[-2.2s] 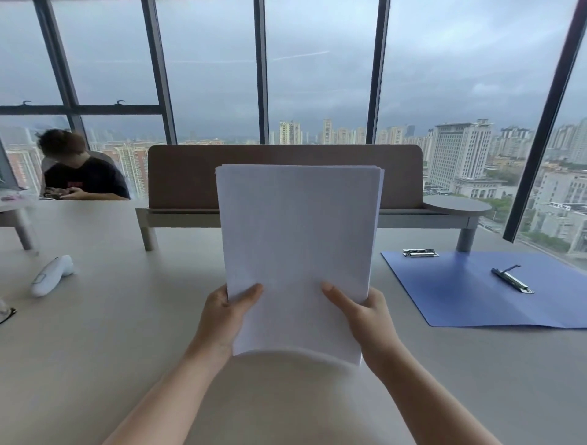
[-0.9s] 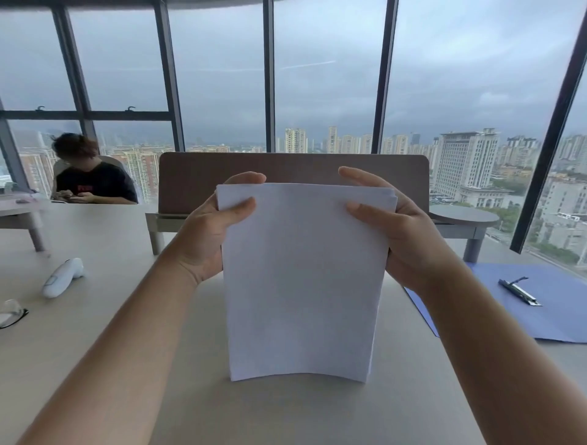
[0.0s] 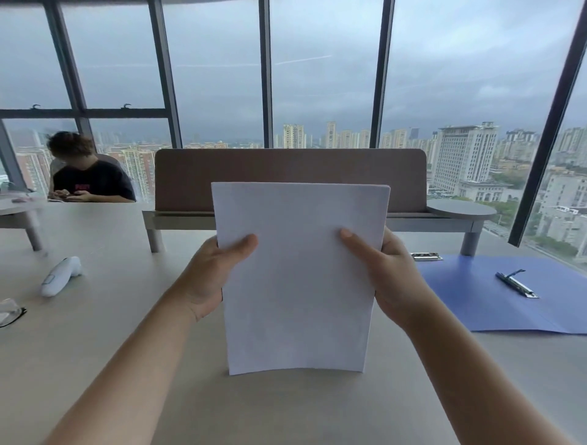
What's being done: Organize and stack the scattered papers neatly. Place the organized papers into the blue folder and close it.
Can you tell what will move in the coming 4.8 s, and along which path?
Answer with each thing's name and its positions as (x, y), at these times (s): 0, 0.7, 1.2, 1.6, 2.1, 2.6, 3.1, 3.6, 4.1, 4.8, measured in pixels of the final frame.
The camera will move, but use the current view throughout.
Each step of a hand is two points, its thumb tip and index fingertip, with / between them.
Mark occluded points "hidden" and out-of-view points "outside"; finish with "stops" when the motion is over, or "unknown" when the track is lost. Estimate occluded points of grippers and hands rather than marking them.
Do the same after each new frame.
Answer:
stack of white papers: (299, 277) (302, 257) (302, 263) (304, 262) (309, 291) (308, 292) (306, 281) (293, 280) (293, 280) (339, 320)
blue folder: (503, 294) (503, 294) (503, 294) (503, 294) (503, 294) (505, 291) (404, 335) (329, 366) (261, 353) (261, 353)
left hand: (263, 239)/(271, 234) (272, 286)/(273, 280) (275, 307)/(278, 297) (274, 308)/(278, 296) (278, 310)/(283, 310) (279, 312)/(285, 312) (273, 307)/(284, 305) (267, 303)/(273, 308) (263, 302)/(272, 303) (273, 297)/(276, 293)
right hand: (343, 234)/(333, 227) (326, 293)/(324, 296) (321, 316)/(319, 312) (321, 319)/(319, 314) (340, 312)/(338, 317) (413, 310)/(436, 311) (301, 365)/(303, 334) (381, 309)/(366, 322) (325, 313)/(328, 317) (371, 320)/(368, 320)

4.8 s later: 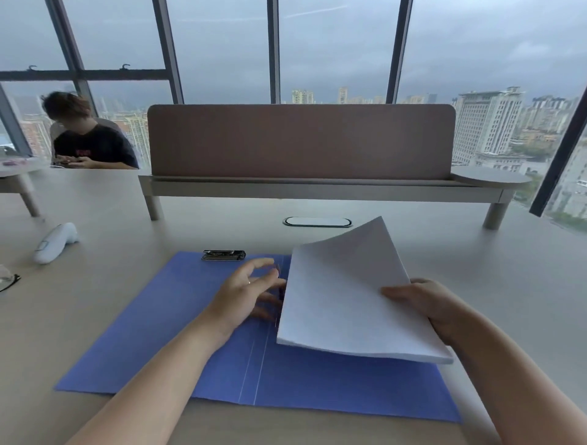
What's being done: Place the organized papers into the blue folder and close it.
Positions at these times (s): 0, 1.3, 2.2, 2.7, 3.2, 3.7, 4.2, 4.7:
stack of white papers: (349, 295) (356, 295) (352, 305) (348, 315) stops
left hand: (276, 270)/(279, 265) (285, 283)/(281, 266) (285, 289)/(281, 265) (282, 285)/(283, 281) (277, 287)/(281, 283) (275, 270)/(277, 276) (273, 282)/(276, 283) (273, 292)/(277, 278)
right hand: (384, 296)/(381, 297) (392, 289)/(388, 287) (385, 296)/(381, 296) (384, 310)/(380, 312) (392, 297)/(387, 307) (397, 299)/(387, 303) (391, 302)/(383, 309) (392, 301)/(382, 306)

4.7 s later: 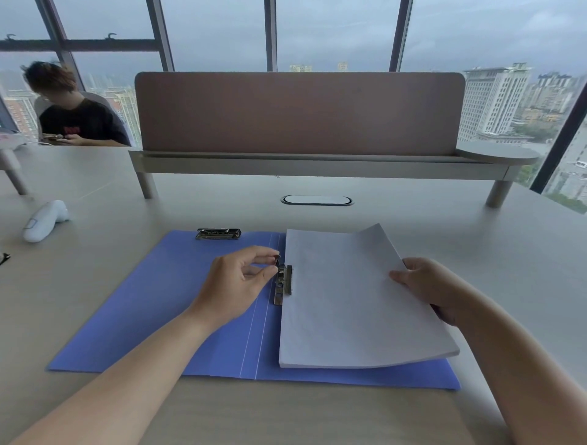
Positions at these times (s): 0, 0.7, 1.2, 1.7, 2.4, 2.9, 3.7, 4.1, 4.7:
blue folder: (262, 306) (262, 306) (262, 306) (262, 306) (251, 309) (368, 273) (350, 305) (378, 300) (509, 282)
left hand: (272, 270)/(276, 255) (253, 290)/(282, 283) (258, 298)/(285, 295) (215, 267)/(198, 252) (149, 226)/(166, 207) (342, 267)/(335, 237) (319, 293)/(316, 266) (318, 286)/(320, 273) (361, 288)/(361, 272)
right hand: (393, 278)/(383, 284) (382, 273)/(400, 265) (368, 272)/(385, 254) (319, 309)/(313, 277) (305, 304)/(306, 278) unknown

